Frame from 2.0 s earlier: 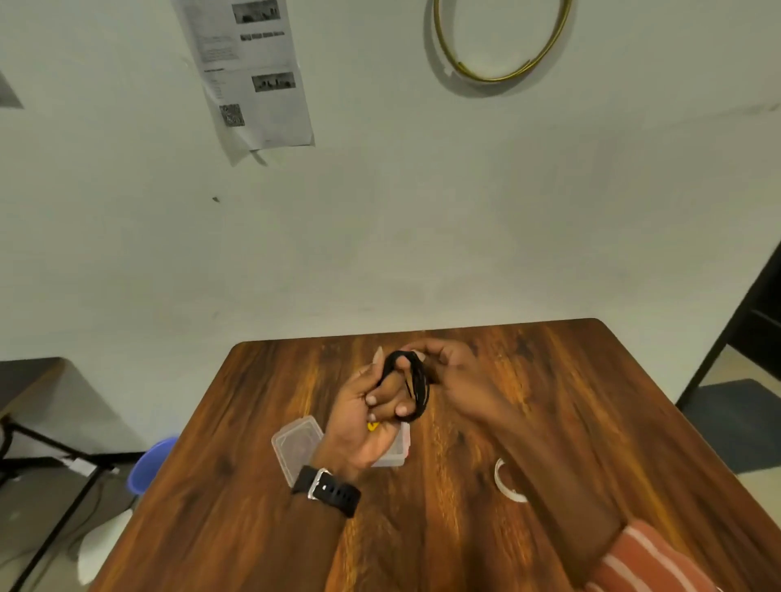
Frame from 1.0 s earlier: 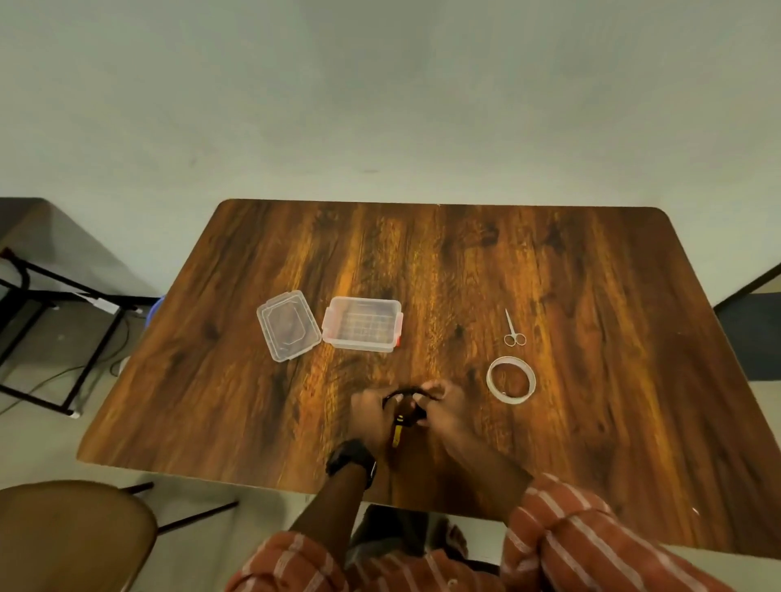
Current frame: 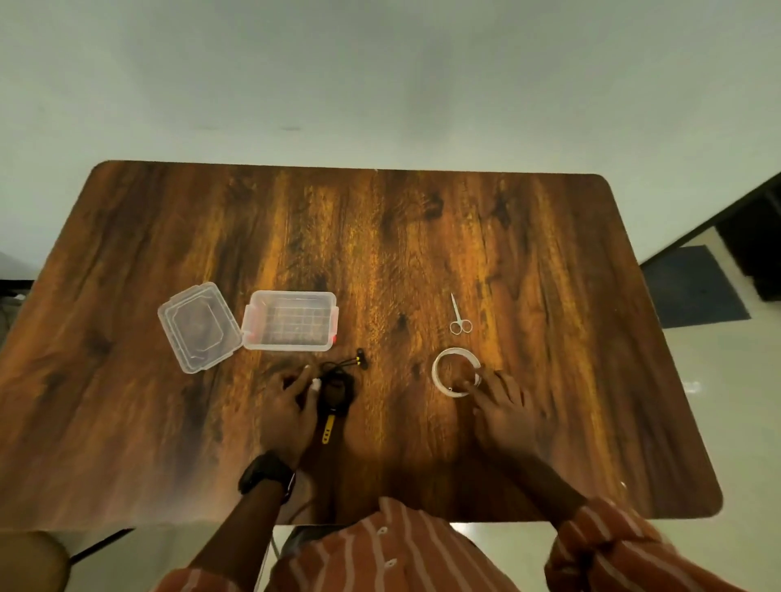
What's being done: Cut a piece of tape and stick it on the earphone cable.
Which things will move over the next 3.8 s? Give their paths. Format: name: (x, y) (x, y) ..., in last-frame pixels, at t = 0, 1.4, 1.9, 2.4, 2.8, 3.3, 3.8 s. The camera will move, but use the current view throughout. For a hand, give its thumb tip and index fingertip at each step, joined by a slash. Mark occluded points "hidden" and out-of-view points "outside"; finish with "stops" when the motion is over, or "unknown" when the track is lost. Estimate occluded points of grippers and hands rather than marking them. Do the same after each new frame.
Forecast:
roll of white masking tape: (456, 372) (358, 336) (336, 314) (345, 321) (336, 328) (349, 324) (360, 327)
left hand: (311, 386)/(305, 369) (290, 390)/(296, 306) (271, 343)/(272, 283) (349, 404)/(277, 283) (298, 401)/(243, 319) (335, 390)/(267, 319) (349, 422)/(265, 324)
right hand: (474, 406)/(469, 388) (413, 367)/(383, 347) (379, 354)/(367, 342) (375, 395)/(360, 366) (376, 374)/(349, 378) (389, 385)/(359, 379) (426, 405)/(381, 374)

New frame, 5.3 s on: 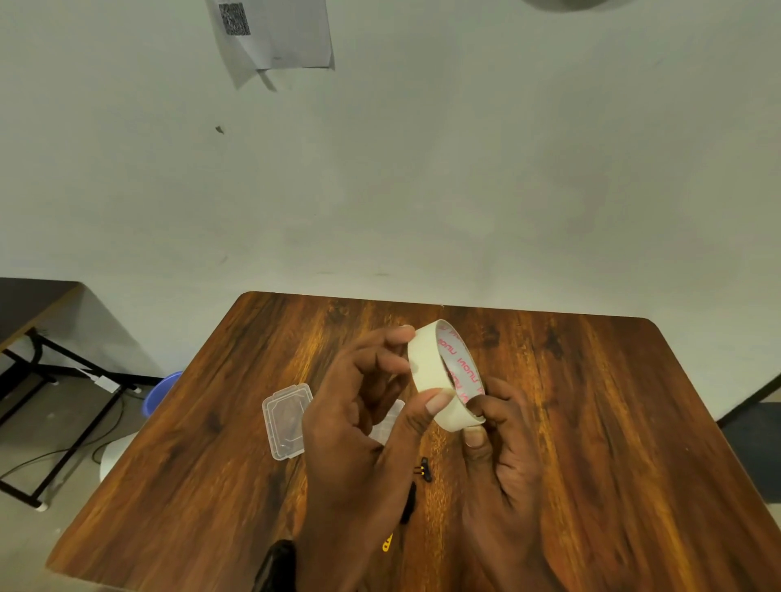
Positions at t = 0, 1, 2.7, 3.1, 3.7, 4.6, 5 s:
roll of white masking tape: (447, 375) (447, 370) (428, 449) (424, 455) (409, 437) (401, 450) (400, 443)
small metal scissors: hidden hidden hidden (514, 434) (468, 432) (468, 483) (462, 448)
left hand: (430, 389)/(407, 355) (393, 369)/(392, 352) (396, 406)/(400, 408) (384, 397)/(386, 398) (391, 379)/(393, 375) (392, 386)/(391, 385) (391, 383)/(386, 380)

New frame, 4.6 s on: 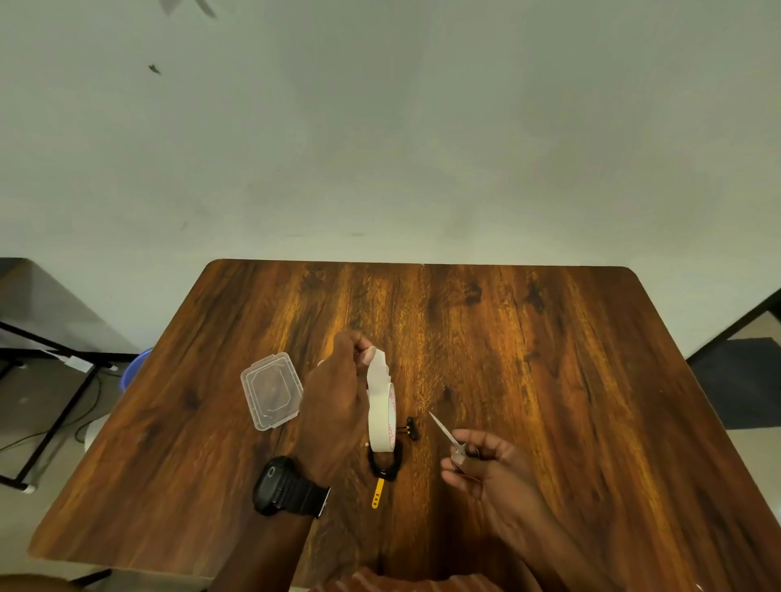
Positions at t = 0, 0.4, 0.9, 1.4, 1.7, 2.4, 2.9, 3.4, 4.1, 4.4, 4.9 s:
roll of white masking tape: (382, 417) (381, 413) (370, 410) (365, 403) (363, 404) (365, 409) (365, 414) (361, 421) (390, 457) (404, 456) (441, 451)
small metal scissors: (453, 442) (446, 411) (466, 394) (487, 391) (462, 380) (420, 367) (398, 362) (402, 375) (509, 468) stops
left hand: (370, 353)/(368, 352) (367, 351)/(362, 347) (357, 334)/(353, 337) (344, 336)/(343, 336) (343, 327)/(341, 329) (364, 306)/(359, 307) (364, 299)/(366, 304) (360, 301)/(364, 300) (384, 366)/(378, 364) (395, 375)/(398, 366) (396, 372)/(404, 371)
right hand: (454, 462)/(454, 438) (444, 429)/(452, 417) (467, 404)/(446, 388) (465, 398)/(446, 388) (468, 402)/(440, 368) (424, 406)/(441, 380) (408, 402)/(428, 374) (418, 416)/(423, 397) (504, 486)/(520, 485) (466, 425)/(472, 439) (422, 437)/(429, 419)

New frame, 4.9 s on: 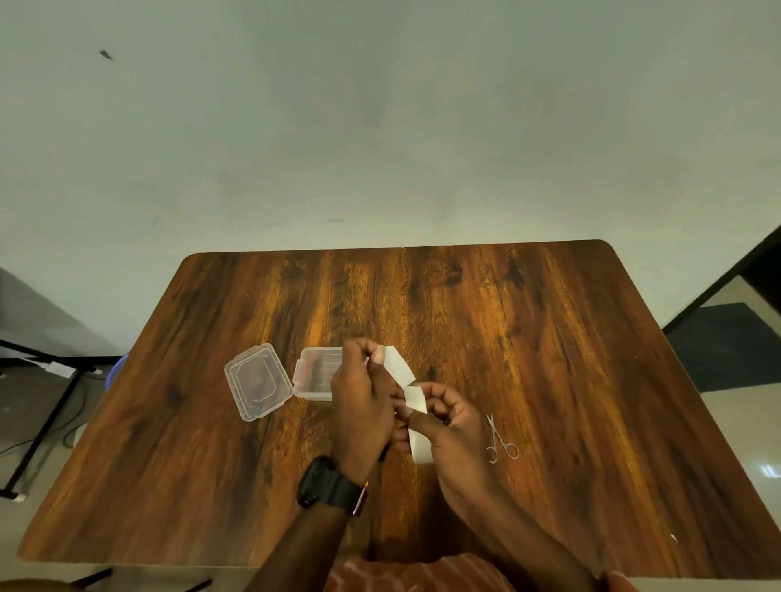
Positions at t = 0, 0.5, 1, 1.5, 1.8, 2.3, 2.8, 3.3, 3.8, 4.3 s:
black earphones with yellow strap: (386, 449) (386, 449) (386, 449) (373, 436) (376, 435) (383, 421) (387, 395) (372, 382) (370, 387) (385, 369)
roll of white masking tape: (419, 425) (495, 405) stops
cut piece of white tape: (398, 365) (350, 387) (372, 413) (425, 414) (442, 453) (426, 446) (394, 410) (376, 381) (371, 358) (384, 345)
left hand: (372, 352)/(379, 349) (343, 388)/(340, 374) (373, 411)/(370, 405) (356, 452)/(373, 432) (355, 456)/(363, 452) (375, 417)/(385, 420) (384, 408)/(393, 397) (374, 379)/(387, 377) (374, 366)/(377, 375) (373, 340)/(379, 338)
right hand: (400, 413)/(408, 395) (460, 406)/(475, 394) (380, 399)/(362, 413) (431, 421)/(431, 418) (444, 458)/(443, 462) (429, 448)/(432, 447) (396, 410)/(391, 405) (392, 389)/(397, 358) (374, 378)/(379, 373) (386, 351)/(396, 349)

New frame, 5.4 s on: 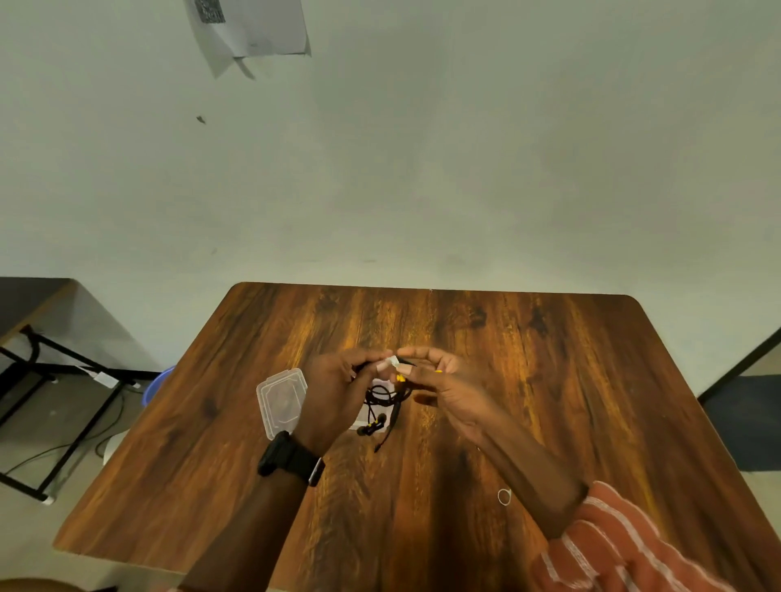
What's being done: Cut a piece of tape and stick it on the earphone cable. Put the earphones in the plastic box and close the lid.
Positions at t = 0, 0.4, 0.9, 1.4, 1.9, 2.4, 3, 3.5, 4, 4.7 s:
black earphones with yellow strap: (386, 398) (362, 356) (368, 402) (395, 417) (384, 414) (393, 417) stops
roll of white masking tape: (508, 448) (508, 448) (508, 448) (508, 448) (508, 448) (508, 448) (508, 448) (508, 448) (508, 448) (436, 407)
cut piece of white tape: (392, 363) (352, 329) (359, 385) (384, 404) (378, 400) hidden hidden hidden hidden hidden
clear plastic box with red clips: (372, 415) (356, 403) (370, 404) (389, 409) (390, 411) (390, 411) (390, 411) (391, 413) (389, 414) (395, 416)
clear plastic lid: (282, 403) (282, 403) (282, 403) (282, 403) (285, 400) (369, 366) (394, 404) stops
left hand: (379, 361)/(391, 349) (343, 336)/(346, 326) (348, 392)/(352, 393) (373, 412)/(382, 398) (307, 444)/(301, 431) (329, 357)/(332, 355) (359, 397)/(359, 395) (360, 403)/(355, 408) (362, 418)/(356, 414) (358, 431)/(365, 410)
right hand: (399, 372)/(398, 361) (357, 379)/(352, 367) (382, 402)/(378, 402) (412, 412)/(403, 394) (409, 416)/(398, 417) (425, 388)/(428, 377) (426, 422)/(425, 415) (424, 423)/(427, 421) (417, 434)/(425, 421) (428, 459)/(424, 432)

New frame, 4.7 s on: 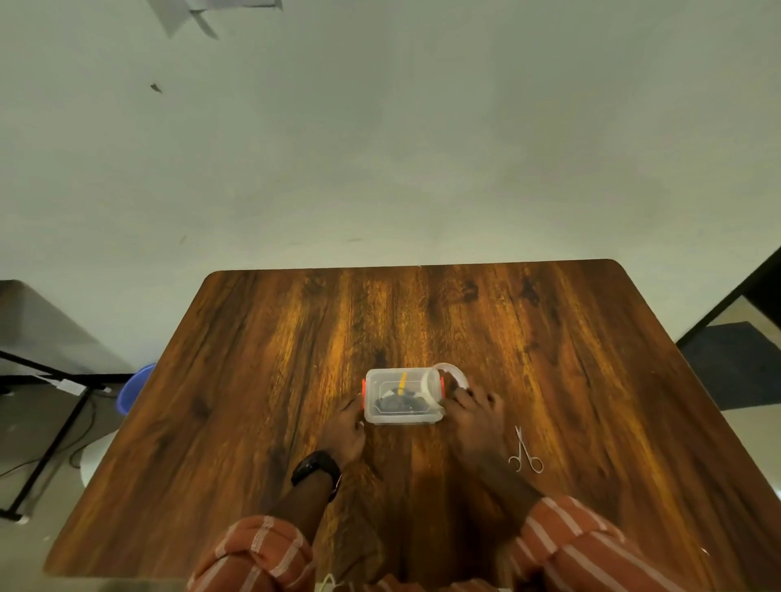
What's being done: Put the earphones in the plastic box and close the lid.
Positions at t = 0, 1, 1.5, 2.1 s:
roll of white masking tape: (445, 386) (394, 392) stops
small metal scissors: (524, 453) (526, 446) (523, 453) (431, 399)
left hand: (367, 417)/(372, 395) (378, 404)/(372, 381) (379, 395)/(367, 383) (375, 411)/(370, 388)
right hand: (441, 438)/(435, 411) (517, 466)/(532, 455) (510, 449)/(522, 454) (428, 396)/(439, 391)

